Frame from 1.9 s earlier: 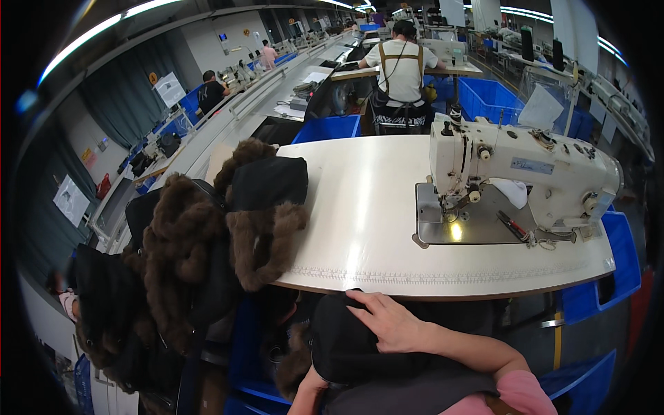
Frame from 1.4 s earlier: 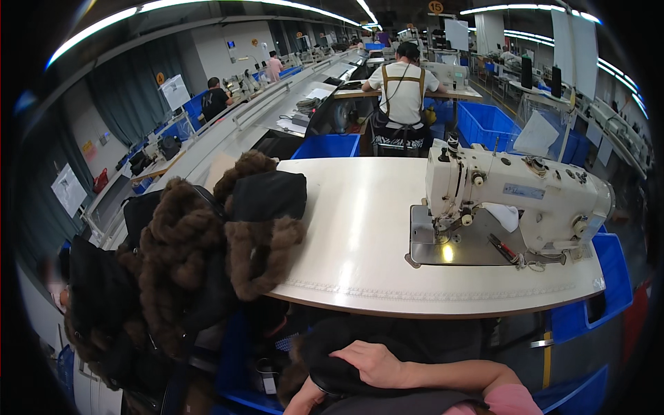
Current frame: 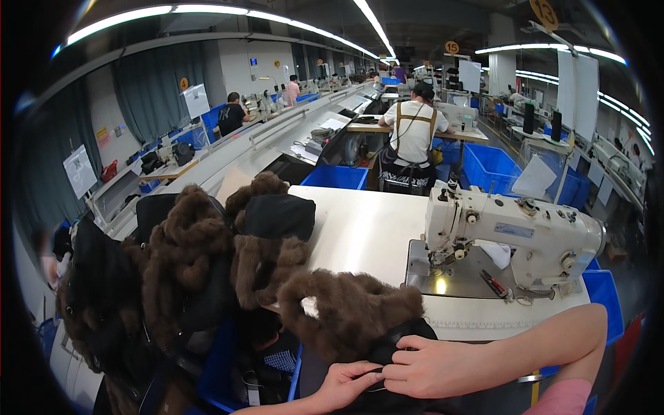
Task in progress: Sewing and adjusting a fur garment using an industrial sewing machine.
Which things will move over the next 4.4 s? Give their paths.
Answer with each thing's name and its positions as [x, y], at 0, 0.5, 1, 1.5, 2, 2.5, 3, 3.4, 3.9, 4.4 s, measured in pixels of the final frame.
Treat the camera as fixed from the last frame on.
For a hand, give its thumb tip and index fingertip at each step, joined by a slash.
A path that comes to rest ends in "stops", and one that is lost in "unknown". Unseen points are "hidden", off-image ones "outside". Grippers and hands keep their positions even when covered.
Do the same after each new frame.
black bag with brown fur trim and handles: [363, 334] [357, 330] [372, 329] [370, 331] [384, 339] [384, 342] [394, 340] [401, 341] stops
left hand: [380, 375]/[384, 369] [379, 375]/[379, 377] [382, 372]/[379, 380] [400, 371]/[394, 361] [403, 392]/[392, 350] [383, 403]/[384, 377] [393, 387]/[389, 376] [384, 389]/[382, 383] [392, 390]/[397, 367] [395, 387]/[395, 378]
right hand: [410, 386]/[400, 380] [414, 374]/[412, 369] [428, 370]/[425, 371] [407, 374]/[402, 358] [396, 379]/[413, 376] [405, 356]/[412, 366] [413, 391]/[421, 378] [423, 386]/[432, 383] [418, 391]/[423, 384] [418, 387]/[409, 379]

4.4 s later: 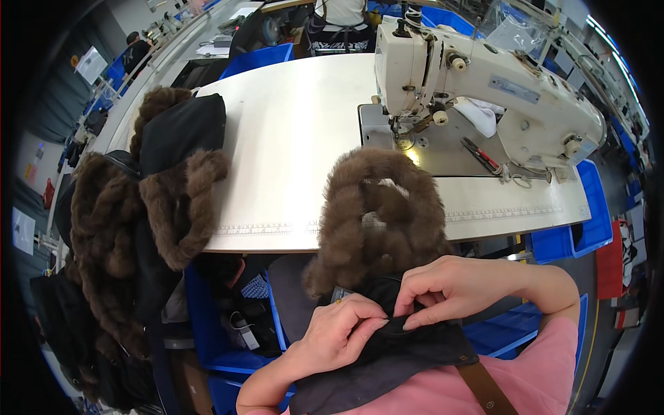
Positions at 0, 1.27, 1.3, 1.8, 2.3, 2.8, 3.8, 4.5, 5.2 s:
black bag with brown fur trim and handles: [382, 254] [390, 262] [389, 262] [345, 259] [307, 247] [286, 242] [299, 215] [305, 217] [351, 185]
left hand: [384, 323]/[381, 314] [384, 326]/[397, 320] [383, 325]/[395, 319] [338, 351]/[338, 343] [337, 327]/[331, 320] [338, 306]/[324, 300] [328, 264]/[329, 251] [282, 227]/[290, 242] [322, 184]/[331, 195]
right hand: [415, 324]/[400, 313] [413, 334]/[414, 323] [412, 334]/[412, 323] [353, 361]/[358, 343] [368, 320]/[369, 305] [361, 289]/[372, 282] [345, 243]/[334, 235] [357, 265]/[341, 253] [382, 249]/[390, 228]

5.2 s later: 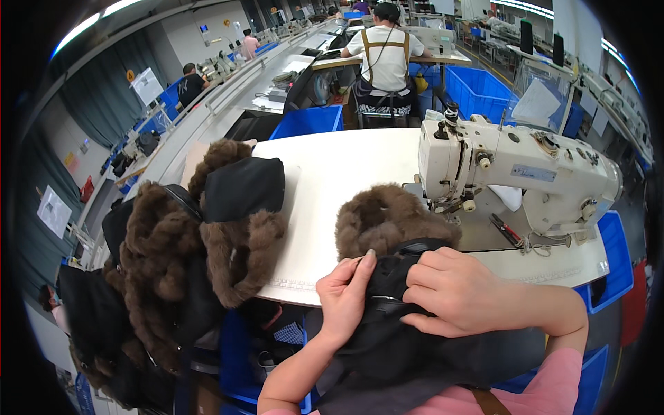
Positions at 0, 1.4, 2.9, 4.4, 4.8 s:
black bag with brown fur trim and handles: [394, 259] [390, 299] [388, 253] [366, 247] [369, 245]
left hand: [371, 256]/[376, 265] [399, 347]/[402, 332] [372, 319]/[372, 275] [363, 322]/[358, 313] [369, 309]/[370, 297]
right hand: [413, 312]/[421, 296] [442, 307]/[431, 285] [403, 321]/[400, 299] [388, 317]/[389, 307] [399, 317]/[406, 309]

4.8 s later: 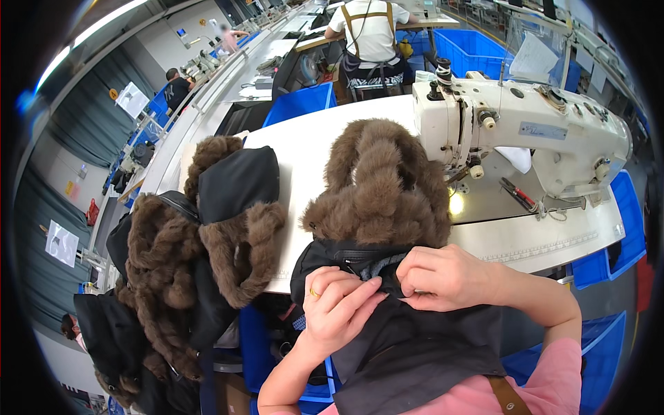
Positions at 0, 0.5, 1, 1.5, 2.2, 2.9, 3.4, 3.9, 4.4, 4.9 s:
black bag with brown fur trim and handles: [371, 226] [373, 225] [373, 219] [379, 221] [383, 221] [372, 216] [365, 213] [358, 214] [346, 210] [364, 193]
left hand: [378, 295]/[377, 283] [380, 310]/[389, 304] [389, 292]/[399, 274] [397, 293]/[420, 265] [391, 283]/[399, 275] [391, 283]/[391, 279] [389, 294]/[381, 276] [372, 284]/[375, 276] [369, 281]/[384, 264] [418, 241]/[421, 228]
right hand: [411, 300]/[417, 292] [414, 291]/[425, 287] [419, 288]/[412, 281] [430, 288]/[422, 285] [429, 287]/[428, 274] [419, 273]/[425, 265] [412, 284]/[411, 271] [402, 282]/[405, 271] [409, 265]/[407, 260] [439, 231]/[432, 220]

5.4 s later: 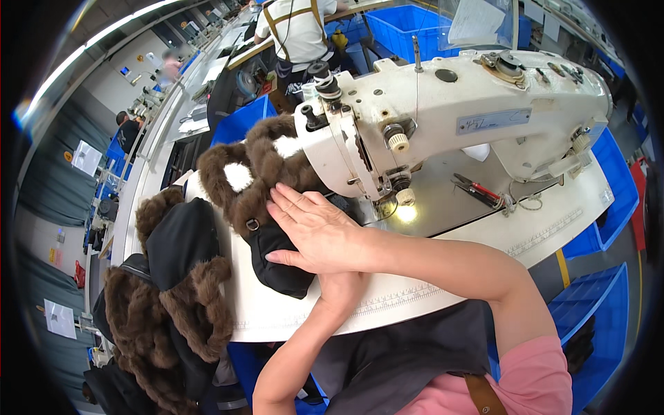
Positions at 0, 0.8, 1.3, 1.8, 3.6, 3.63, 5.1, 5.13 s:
black bag with brown fur trim and handles: [282, 213] [281, 213] [288, 224] [290, 233] [275, 240] [273, 239] [276, 244] [276, 244]
left hand: [360, 254]/[353, 228] [358, 244]/[360, 235] [367, 260]/[370, 240] [364, 268]/[369, 245] [369, 235]/[368, 223] [368, 235]/[368, 223] [369, 261]/[374, 252] [374, 266]/[377, 253]
right hand: [274, 264]/[272, 207] [376, 227]/[378, 224] [373, 223]/[372, 217] [370, 239]/[377, 232] [383, 211]/[384, 220] [383, 212]/[384, 220] [383, 243]/[381, 234] [386, 242]/[384, 234]

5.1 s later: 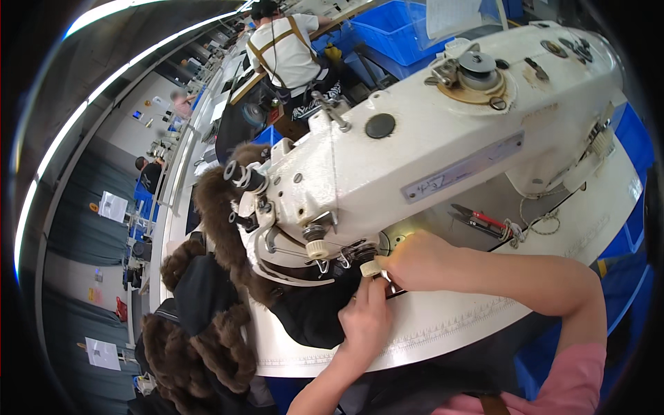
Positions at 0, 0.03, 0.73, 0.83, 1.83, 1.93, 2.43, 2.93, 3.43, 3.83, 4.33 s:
black bag with brown fur trim and handles: [285, 288] [286, 288] [286, 279] [287, 279] [298, 276] [294, 276] [287, 281] [296, 274] [296, 248] [307, 240] [307, 238]
left hand: [378, 297]/[381, 289] [383, 301]/[385, 290] [327, 313]/[330, 291] [326, 313]/[330, 291] [339, 305]/[331, 288] [340, 289]/[332, 284] [337, 293]/[337, 280] [374, 373]/[357, 366] [341, 308]/[338, 307] [342, 303]/[328, 300] [325, 299]/[311, 296]
right hand: [392, 277]/[390, 268] [395, 276]/[393, 268] [410, 274]/[408, 269] [408, 270]/[412, 268] [418, 270]/[421, 267] [414, 268]/[416, 266] [410, 267]/[411, 265] [370, 287]/[365, 265] [342, 272]/[337, 251] [353, 274]/[357, 257] [364, 278]/[362, 266]

